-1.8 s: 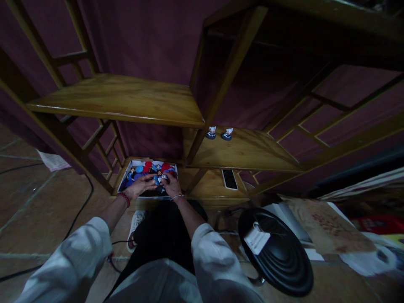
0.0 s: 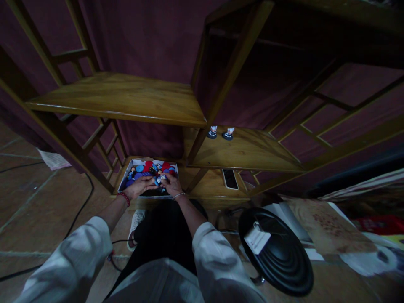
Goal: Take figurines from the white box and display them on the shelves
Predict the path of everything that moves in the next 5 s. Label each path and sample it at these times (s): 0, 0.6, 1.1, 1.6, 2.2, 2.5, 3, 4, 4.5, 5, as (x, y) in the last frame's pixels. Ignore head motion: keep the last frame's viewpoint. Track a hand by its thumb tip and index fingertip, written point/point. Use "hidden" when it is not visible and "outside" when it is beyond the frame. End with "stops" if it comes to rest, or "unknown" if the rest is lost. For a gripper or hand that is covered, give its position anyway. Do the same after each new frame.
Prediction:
small blue and white figurine with blue base: (160, 179) (160, 180) (158, 187) (157, 188) (157, 188) (157, 188) (156, 188) stops
left hand: (156, 181)/(156, 181) (156, 182)/(156, 182) (157, 190)/(156, 188) (154, 193)/(155, 190) (151, 194)/(154, 194) (150, 194)/(152, 193) (152, 193)/(155, 191) (150, 188)/(153, 188) (149, 190)/(151, 191) (150, 192)/(149, 194)
right hand: (162, 180)/(160, 174) (161, 182)/(159, 175) (159, 187)/(156, 181) (158, 189)/(157, 184) (157, 191)/(156, 186) stops

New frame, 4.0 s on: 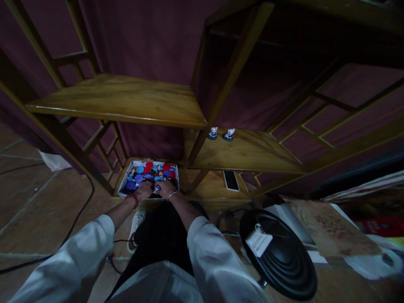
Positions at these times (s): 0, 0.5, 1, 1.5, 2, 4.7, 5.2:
right hand: (156, 193)/(155, 188) (156, 193)/(154, 187) (155, 193)/(154, 187) (156, 192)/(155, 192) (156, 190)/(154, 192) (161, 188)/(160, 183) (161, 186)/(160, 180)

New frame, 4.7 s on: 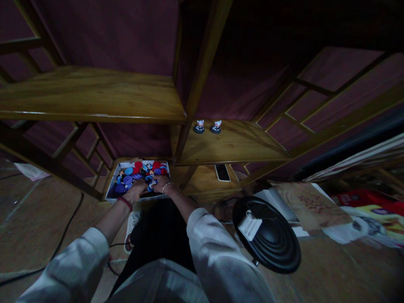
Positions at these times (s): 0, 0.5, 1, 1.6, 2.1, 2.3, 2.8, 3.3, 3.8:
right hand: (152, 187)/(151, 182) (151, 185)/(151, 180) (152, 185)/(151, 181) (152, 182)/(151, 179) (153, 181)/(151, 176) (153, 181)/(152, 175) (153, 180)/(152, 175) stops

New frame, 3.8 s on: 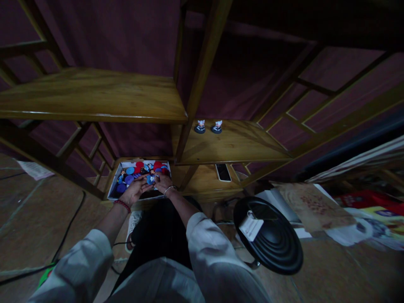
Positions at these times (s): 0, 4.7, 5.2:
small blue and white figurine with blue base: (153, 179) hidden (149, 188)
left hand: (148, 180)/(150, 174) (146, 190)/(146, 194) (144, 192)/(146, 192)
right hand: (156, 177)/(154, 174) (149, 192)/(146, 193) (151, 192)/(150, 188)

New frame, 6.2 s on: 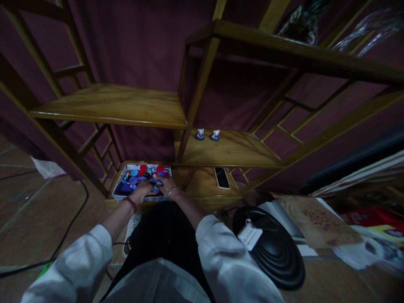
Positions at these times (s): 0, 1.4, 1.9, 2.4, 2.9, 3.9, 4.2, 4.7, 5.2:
small blue and white figurine with blue base: (157, 185) (181, 190) (192, 192) (192, 192) (187, 191) (183, 192) (180, 189) (181, 188) (194, 186)
left hand: (155, 190)/(155, 185) (183, 195)/(180, 189) (193, 196)/(192, 191) (195, 199)/(192, 193) (190, 197)/(187, 192) (185, 196)/(182, 189) (181, 195)/(179, 188) (182, 192)/(180, 186) (193, 190)/(189, 184)
right hand: (157, 186)/(154, 181) (181, 194)/(180, 186) (193, 195)/(191, 186) (192, 197)/(190, 188) (187, 195)/(185, 187) (183, 194)/(181, 185) (182, 194)/(179, 181) (182, 195)/(181, 188) (191, 195)/(193, 190)

